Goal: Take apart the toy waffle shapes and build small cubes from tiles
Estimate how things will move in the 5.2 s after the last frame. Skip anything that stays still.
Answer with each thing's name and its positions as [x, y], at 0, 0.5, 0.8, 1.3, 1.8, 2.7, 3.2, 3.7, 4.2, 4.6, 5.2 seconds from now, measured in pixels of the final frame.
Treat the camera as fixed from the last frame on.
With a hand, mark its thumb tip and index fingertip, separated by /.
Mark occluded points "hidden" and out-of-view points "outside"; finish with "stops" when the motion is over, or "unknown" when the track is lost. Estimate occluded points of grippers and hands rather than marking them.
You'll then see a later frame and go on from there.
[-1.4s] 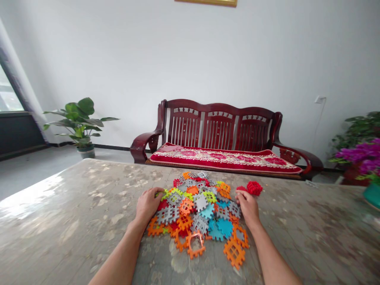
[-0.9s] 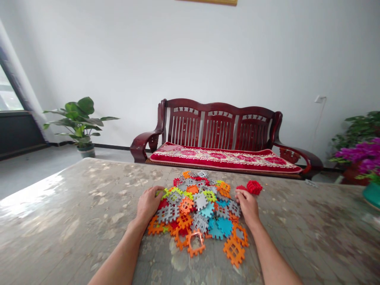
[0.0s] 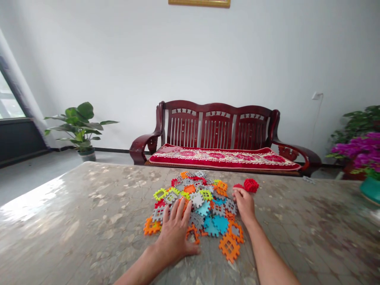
pile of colorful waffle tiles: [196, 210] [192, 208] [190, 206] [189, 204] [188, 203] [185, 202] [180, 204] [180, 208] [184, 208] stops
red waffle frame tile: hidden hidden hidden hidden hidden hidden hidden hidden [195, 181] [191, 180] [238, 193]
left hand: [195, 254]/[192, 203] [173, 226]/[176, 196] [208, 265]/[212, 211] [238, 243]/[231, 212] [235, 229]/[228, 206] [149, 190]/[152, 185] [154, 192]/[157, 183] stops
right hand: [235, 191]/[232, 189] [236, 190]/[232, 189] [238, 189]/[234, 188] [228, 190]/[225, 186] [225, 193]/[221, 188] [208, 175]/[207, 172] [182, 170]/[184, 169] [185, 174]/[184, 177] [202, 178]/[198, 175] [197, 179]/[194, 176] [242, 185]/[239, 182]

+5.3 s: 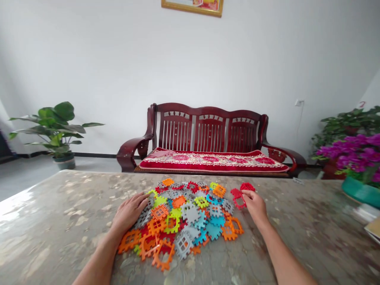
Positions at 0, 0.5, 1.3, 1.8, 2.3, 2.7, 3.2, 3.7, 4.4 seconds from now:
red waffle frame tile: [240, 203] [243, 203] [246, 197] [250, 185] stops
right hand: [244, 194]/[240, 191] [241, 203]/[244, 197] [243, 199]/[248, 188] [249, 184]/[254, 178] [247, 185]/[251, 179] [248, 189]/[244, 184] [243, 202]/[234, 195] stops

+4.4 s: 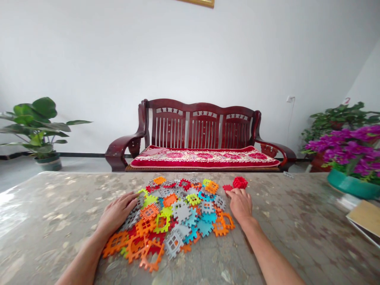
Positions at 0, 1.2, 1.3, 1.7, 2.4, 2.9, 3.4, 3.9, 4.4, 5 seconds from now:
red waffle tile: hidden hidden hidden [201, 191] [196, 190] [212, 186] [233, 203] [233, 201] [235, 201] [235, 199]
right hand: [233, 196]/[226, 193] [209, 196]/[204, 188] [210, 195]/[204, 188] [211, 194]/[205, 188] [200, 196]/[195, 187] [217, 181]/[212, 177] [239, 196]/[232, 192] [232, 205]/[233, 193] [237, 204]/[237, 195] [237, 202]/[237, 192]

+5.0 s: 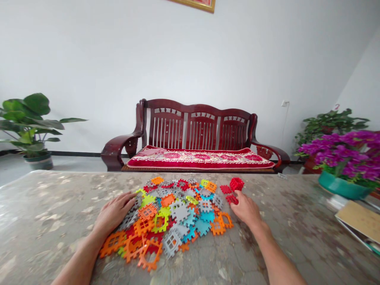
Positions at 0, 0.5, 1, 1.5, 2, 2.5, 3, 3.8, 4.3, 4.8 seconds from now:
red waffle tile: [232, 199] [239, 182] stops
red waffle frame tile: hidden hidden hidden [183, 184] [183, 184] [183, 184] [183, 184] [182, 184] [197, 179] [230, 198]
right hand: [234, 202]/[234, 193] [241, 183]/[246, 175] [239, 180]/[245, 171] [229, 185]/[227, 179] [202, 190]/[198, 188] [200, 194]/[197, 190] [198, 197]/[194, 189] [186, 185]/[183, 177] [200, 179]/[197, 177] [239, 202]/[232, 197]

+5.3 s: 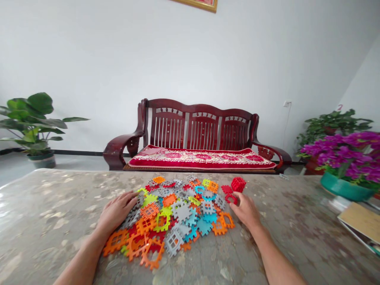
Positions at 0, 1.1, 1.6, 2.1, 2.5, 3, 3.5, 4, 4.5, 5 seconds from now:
red waffle frame tile: [232, 199] [234, 194] [241, 185] [241, 178] [241, 179] [239, 181] stops
right hand: [234, 203]/[233, 194] [232, 198]/[236, 188] [240, 187]/[249, 180] [241, 179]/[249, 173] [240, 180]/[248, 173] [237, 184]/[237, 178] [225, 196]/[220, 191] [224, 195]/[219, 191] [226, 194]/[222, 189] [227, 195]/[222, 193]

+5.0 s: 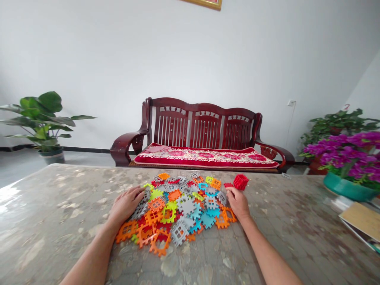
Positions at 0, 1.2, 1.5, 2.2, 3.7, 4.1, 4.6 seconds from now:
pile of colorful waffle tiles: [178, 208] [183, 210] stops
left hand: [143, 192]/[145, 189] [156, 195]/[158, 188] [158, 196]/[160, 189] [154, 192]/[157, 189] [156, 195]/[159, 192] stops
right hand: [229, 191]/[224, 190] [229, 192]/[225, 191] [228, 192]/[225, 192] [231, 193]/[227, 193] [213, 190]/[210, 187] [204, 183]/[199, 183] [194, 180]/[191, 183]

